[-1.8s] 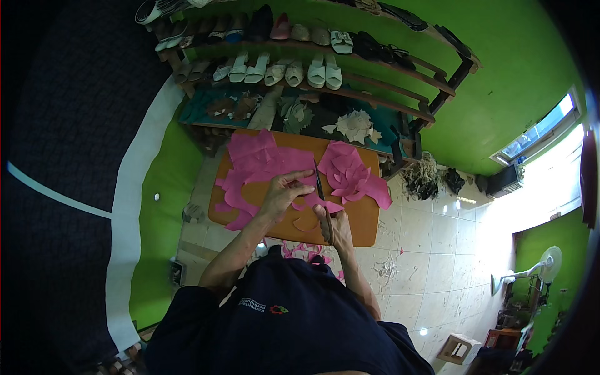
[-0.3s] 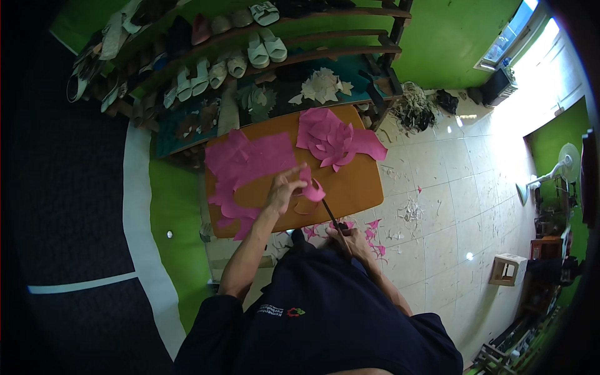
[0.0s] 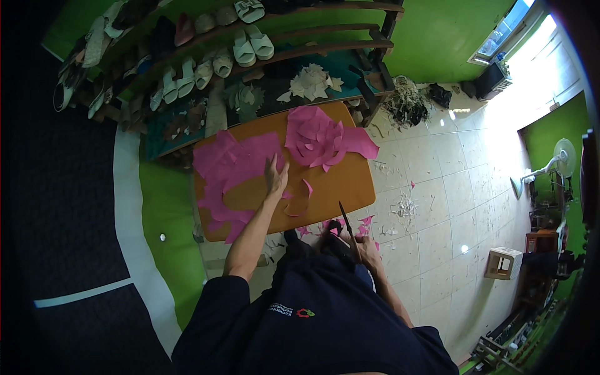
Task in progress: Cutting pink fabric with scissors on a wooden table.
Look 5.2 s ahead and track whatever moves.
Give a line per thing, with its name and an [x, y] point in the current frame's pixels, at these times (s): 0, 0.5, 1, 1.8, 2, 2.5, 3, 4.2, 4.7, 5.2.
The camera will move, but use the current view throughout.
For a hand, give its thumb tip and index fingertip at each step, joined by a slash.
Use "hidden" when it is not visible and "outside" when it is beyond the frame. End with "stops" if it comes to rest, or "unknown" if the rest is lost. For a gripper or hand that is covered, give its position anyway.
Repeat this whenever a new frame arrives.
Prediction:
large dark scissors: [350, 231] [357, 225] [330, 220] [324, 226] [311, 225] [297, 199] [300, 194] [293, 193] stops
curved pink fabric piece: [238, 221] [238, 221] [247, 220] [251, 212] [254, 196] [283, 176] [283, 178] [260, 171] [257, 169] [253, 167]
thin pink fabric scrap: [308, 188] [309, 213] hidden hidden hidden hidden hidden hidden hidden hidden
left hand: [292, 165]/[281, 154] [335, 234]/[335, 224] [253, 222]/[253, 223] [240, 204]/[235, 203] [251, 191]/[247, 184] [276, 171]/[270, 158] [279, 172]/[274, 156] [275, 170]/[267, 153] [269, 169]/[263, 152] [271, 171]/[261, 150]
right hand: [344, 236]/[351, 250] [352, 230]/[359, 243] [328, 227]/[343, 237] [318, 234]/[330, 245] [309, 233]/[322, 243] [293, 215]/[305, 222] [293, 204]/[312, 217] [284, 204]/[300, 211] stops

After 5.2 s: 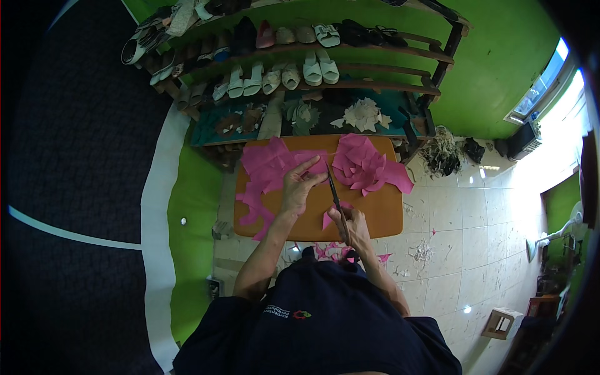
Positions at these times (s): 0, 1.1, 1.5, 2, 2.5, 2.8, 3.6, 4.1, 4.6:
curved pink fabric piece: [317, 165] [317, 153] [320, 154] [321, 159] [332, 172] stops
left hand: [323, 177]/[318, 158] [324, 184]/[321, 153] [323, 184]/[322, 154] [317, 183]/[321, 156] [324, 191]/[331, 164] [323, 191]/[331, 164] [323, 185]/[329, 162] [324, 182]/[323, 158] [323, 177]/[321, 158]

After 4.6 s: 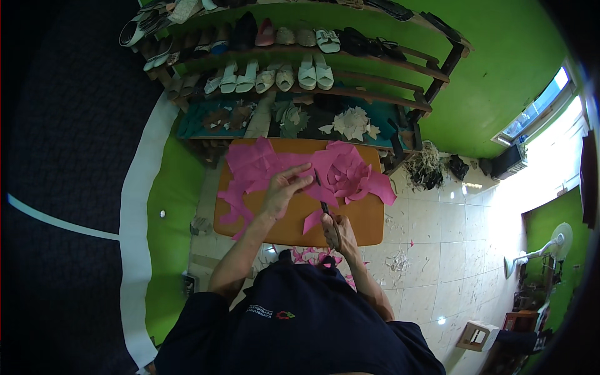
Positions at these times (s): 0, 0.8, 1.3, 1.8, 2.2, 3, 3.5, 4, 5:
curved pink fabric piece: [318, 178] [315, 187] [314, 186] [315, 187] [317, 185] [316, 184] [315, 183] [314, 181] [314, 193]

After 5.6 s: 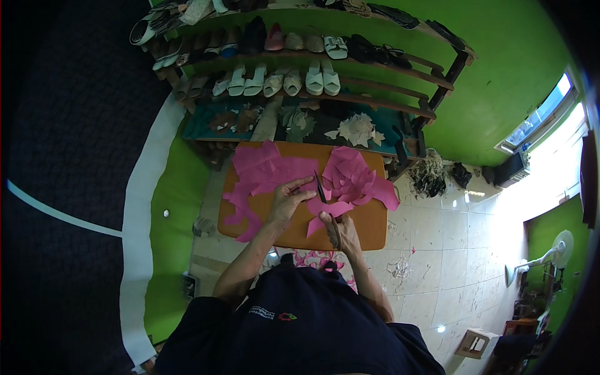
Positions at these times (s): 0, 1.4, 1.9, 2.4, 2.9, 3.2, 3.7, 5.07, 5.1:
large dark scissors: [325, 205] [313, 207] [318, 210] stops
curved pink fabric piece: [313, 198] [272, 183] [295, 180] [301, 180] [299, 180] [297, 181] [302, 186] [300, 192] [301, 193]
left hand: [313, 195]/[312, 181] [263, 185]/[261, 180] [298, 183]/[296, 172] [305, 186]/[304, 173] [304, 186]/[303, 173] [303, 183]/[300, 170] [310, 193]/[308, 178] [305, 186]/[301, 173] [305, 184]/[300, 171]
right hand: [320, 214]/[330, 230] [308, 214]/[320, 233] [311, 219]/[319, 231] [313, 218]/[321, 230] [312, 218]/[320, 231] [310, 220]/[321, 234] [312, 214]/[324, 230] stops

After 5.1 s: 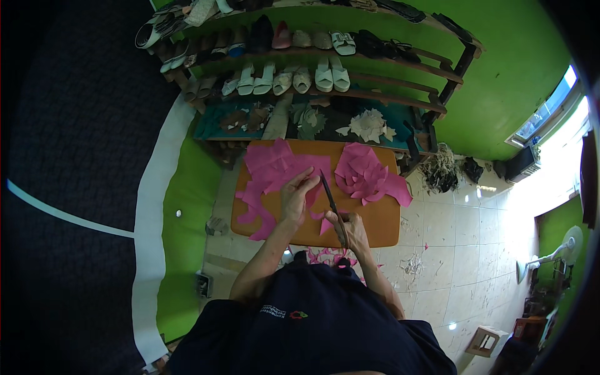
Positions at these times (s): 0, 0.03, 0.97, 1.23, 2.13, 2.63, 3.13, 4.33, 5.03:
large dark scissors: [333, 205] [332, 206] [332, 205] [331, 206] [331, 208] [329, 208] [333, 206] [332, 213] [351, 231]
curved pink fabric piece: [312, 190] [313, 191] [313, 195] [315, 194] [308, 195] [308, 195] [312, 196] [312, 210] [331, 217]
left hand: [317, 184]/[313, 171] [317, 182]/[312, 169] [317, 184]/[314, 172] [319, 187]/[315, 174] [316, 193]/[314, 178] [313, 186]/[309, 175] [319, 191]/[315, 175] [320, 204]/[317, 188] [330, 224]/[331, 201]
right hand: [327, 213]/[337, 231] [327, 214]/[337, 232] [326, 215]/[337, 229] [324, 214]/[335, 228] [325, 217]/[338, 234] [322, 220]/[336, 236] [326, 213]/[339, 232] [326, 222]/[337, 235] [344, 237]/[347, 250]

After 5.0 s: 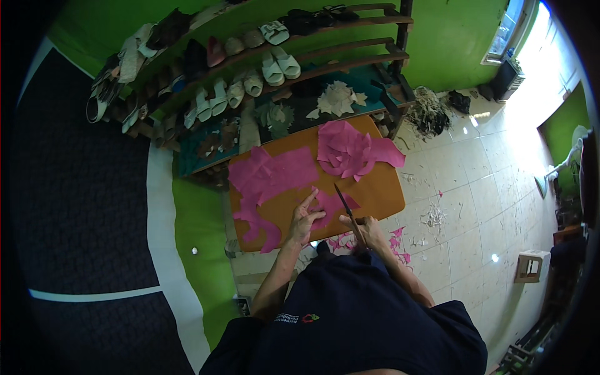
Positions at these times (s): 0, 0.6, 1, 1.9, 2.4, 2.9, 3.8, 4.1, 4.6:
large dark scissors: [350, 213] [383, 219] [362, 196] [380, 211] [360, 188] [332, 201] [325, 197] stops
arch-shaped pink fabric offcut: [343, 202] [343, 202] [343, 202] [367, 248] [330, 192] [273, 156] [266, 166] [273, 167] [272, 169]
left hand: [326, 215]/[320, 191] [323, 190]/[313, 180] [320, 199]/[312, 188] [369, 255]/[366, 250] [337, 207]/[331, 192] [299, 163]/[284, 150] [295, 171]/[278, 157] [303, 175]/[287, 160] [301, 178]/[288, 162]
right hand: [344, 222]/[353, 232] [377, 225]/[382, 239] [359, 206]/[369, 203] [375, 225]/[378, 230] [353, 201]/[364, 210] [327, 211]/[336, 216] [317, 210]/[339, 219] stops

